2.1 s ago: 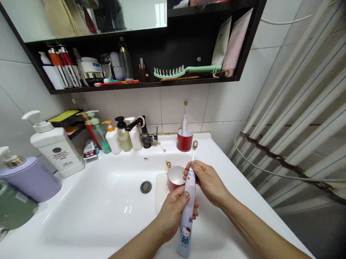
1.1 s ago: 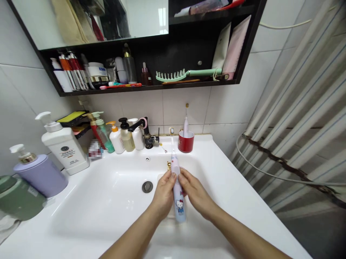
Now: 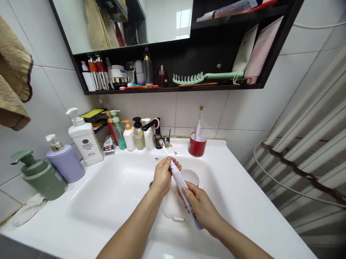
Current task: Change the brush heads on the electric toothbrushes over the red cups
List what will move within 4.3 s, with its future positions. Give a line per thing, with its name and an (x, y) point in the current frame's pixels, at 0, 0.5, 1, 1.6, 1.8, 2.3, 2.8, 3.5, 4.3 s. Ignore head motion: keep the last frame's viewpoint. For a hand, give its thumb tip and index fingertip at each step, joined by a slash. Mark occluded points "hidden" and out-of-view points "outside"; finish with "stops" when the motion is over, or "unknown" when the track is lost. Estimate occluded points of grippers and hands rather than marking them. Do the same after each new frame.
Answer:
Hello Kitty electric toothbrush: (185, 193) (186, 196) (186, 193) (185, 196) (186, 199) (186, 198) (185, 196) (184, 202) (217, 195)
brush head with gray bristles: (164, 147) (165, 147) (164, 148) (165, 147) (165, 147) (166, 146) (164, 147) (169, 148) (237, 143)
left hand: (171, 157)/(174, 160) (173, 157)/(175, 163) (172, 156)/(175, 161) (173, 156)/(174, 162) (172, 157)/(174, 162) (174, 156)/(175, 162) (173, 157)/(176, 163) (175, 158)/(178, 164) (221, 207)/(220, 205)
right hand: (183, 187)/(179, 195) (184, 187)/(180, 197) (184, 187)/(180, 193) (183, 189)/(179, 194) (184, 187)/(181, 197) (183, 188)/(181, 198) (181, 189)/(180, 194) (181, 189)/(178, 198) (232, 157)/(225, 161)

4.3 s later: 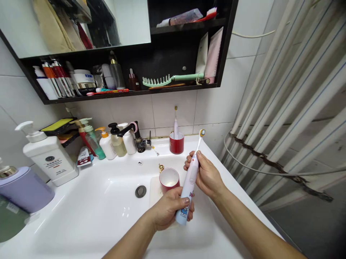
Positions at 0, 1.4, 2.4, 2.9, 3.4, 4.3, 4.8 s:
Hello Kitty electric toothbrush: (188, 189) (182, 194) (181, 195) (174, 168) (168, 170) (201, 132) (197, 132)
red cup with gold ornament: (170, 181) (170, 181) (170, 181) (170, 181) (171, 187) (203, 143) (198, 143)
brush head with gray bristles: (201, 138) (193, 143) (192, 144) (193, 130) (166, 142) (204, 110) (199, 109)
left hand: (192, 199)/(192, 198) (185, 188)/(186, 193) (184, 187)/(186, 193) (171, 179)/(169, 172) (170, 189)/(174, 190) (201, 144)/(203, 144) (180, 145)/(179, 143)
right hand: (198, 151)/(193, 155) (189, 155)/(184, 161) (188, 156)/(184, 161) (179, 153)/(176, 151) (165, 161)/(163, 162) (200, 125)/(197, 126) (201, 122)/(202, 118)

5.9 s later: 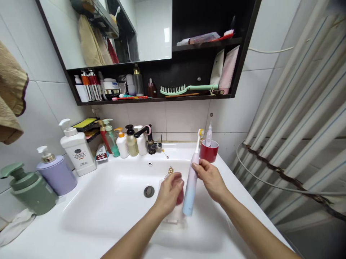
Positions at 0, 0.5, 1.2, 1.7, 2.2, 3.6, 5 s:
pink-blue gradient electric toothbrush: (191, 183) (188, 206) (187, 206) (188, 209) (187, 210) (174, 190) (190, 209)
brush head with yellow bristles: (200, 137) (202, 156) (202, 157) (202, 158) (202, 159) (163, 150) (169, 151)
brush head with yellow bristles: (165, 153) (165, 153) (165, 153) (165, 153) (165, 153) hidden (202, 158)
left hand: (182, 182)/(183, 177) (188, 186)/(195, 198) (188, 185)/(195, 199) (185, 184)/(195, 201) (185, 184)/(195, 201) (167, 171)/(176, 182) (184, 186)/(196, 205)
right hand: (194, 164)/(192, 165) (197, 164)/(193, 171) (197, 164)/(194, 170) (197, 164)/(194, 171) (197, 165)/(195, 170) (163, 151)/(163, 151) (198, 166)/(198, 174)

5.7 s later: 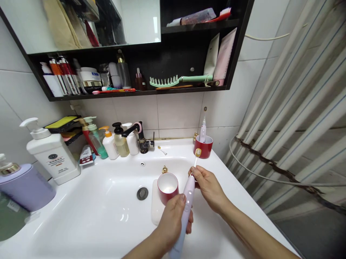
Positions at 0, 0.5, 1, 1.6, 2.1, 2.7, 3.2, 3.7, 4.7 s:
Hello Kitty electric toothbrush: (203, 135) (203, 135) (203, 135) (203, 135) (203, 135) (203, 135) (203, 135) (215, 146) (160, 188)
pink-blue gradient electric toothbrush: (184, 216) (173, 172) (175, 174) (183, 133) stops
red cup with gold ornament: (203, 147) (203, 147) (203, 147) (203, 147) (203, 147) (202, 147) (201, 148) (212, 160) (172, 187)
red cup with gold ornament: (168, 189) (168, 189) (175, 186) (186, 147) stops
brush head with gray bristles: (205, 112) (205, 112) (205, 112) (205, 112) (205, 112) (205, 112) (205, 112) (216, 117) (150, 136)
brush head with yellow bristles: (197, 157) (195, 128) (176, 140) (183, 113) stops
left hand: (183, 193)/(190, 207) (160, 176)/(165, 176) (171, 189)/(175, 186) (185, 146)/(187, 146) (182, 143)/(181, 134) (187, 135)/(186, 128) (173, 137)/(187, 160) (177, 157)/(181, 167) (158, 168)/(160, 165)
right hand: (192, 167)/(190, 177) (182, 152)/(176, 151) (175, 158)/(172, 162) (185, 127)/(184, 126) (190, 131)/(190, 125) (210, 140)/(204, 128) (201, 133)/(201, 142) (213, 160)/(215, 161) (169, 197)/(169, 200)

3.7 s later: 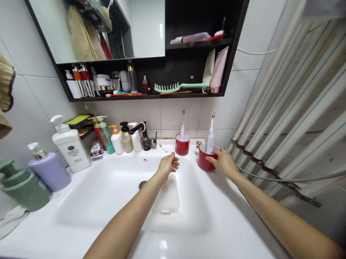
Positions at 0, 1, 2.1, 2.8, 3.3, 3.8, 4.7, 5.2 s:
Hello Kitty electric toothbrush: (210, 145) (159, 176) (175, 197) (174, 199) (170, 195) (165, 186) (178, 200) (178, 200)
red cup with gold ornament: (208, 158) (170, 180) (167, 176) stops
brush head with gray bristles: (212, 119) (152, 134) (186, 152) (187, 152) (178, 150) (165, 146) stops
brush head with yellow bristles: (163, 148) (163, 148) (163, 148) (163, 148) (163, 148) (163, 148) (191, 153) (189, 153)
left hand: (175, 151)/(178, 160) (159, 158)/(160, 158) (176, 176)/(183, 187) (177, 178)/(183, 188) (169, 171)/(177, 181) (160, 166)/(170, 175) (175, 179)/(185, 192) (178, 180)/(186, 192)
right hand: (207, 157)/(209, 158) (167, 186)/(167, 189) (183, 161)/(180, 165) (183, 161)/(180, 164) (178, 156)/(177, 156) (165, 148)/(167, 147) (187, 157)/(187, 163) (185, 158)/(186, 166)

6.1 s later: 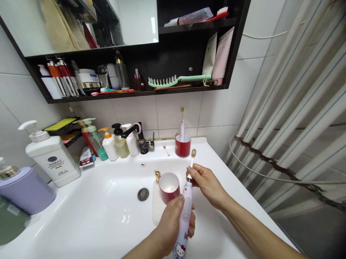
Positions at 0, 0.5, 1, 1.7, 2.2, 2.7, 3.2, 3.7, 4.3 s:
Hello Kitty electric toothbrush: (184, 222) (183, 220) (170, 219) (164, 209) (165, 206) (167, 208) (167, 171) (169, 179) (212, 147)
red cup with gold ornament: (169, 187) (169, 187) (169, 187) (169, 187) (169, 187) (169, 187) (169, 187) (172, 197) (213, 166)
brush head with yellow bristles: (193, 158) (191, 159) (164, 156) (137, 158) (138, 158) (139, 158) (170, 127) (165, 146) (213, 115)
left hand: (183, 196)/(192, 208) (181, 193)/(191, 206) (163, 177)/(174, 185) (144, 166)/(148, 171) (145, 166)/(149, 169) (147, 166)/(152, 171) (161, 174)/(161, 165) (168, 201)/(174, 198) (208, 164)/(212, 164)
right hand: (187, 167)/(190, 177) (186, 169)/(188, 180) (175, 184)/(167, 183) (160, 208)/(163, 216) (164, 207)/(161, 208) (162, 209)/(163, 214) (164, 169)/(165, 163) (167, 174)/(167, 177) (210, 142)/(207, 148)

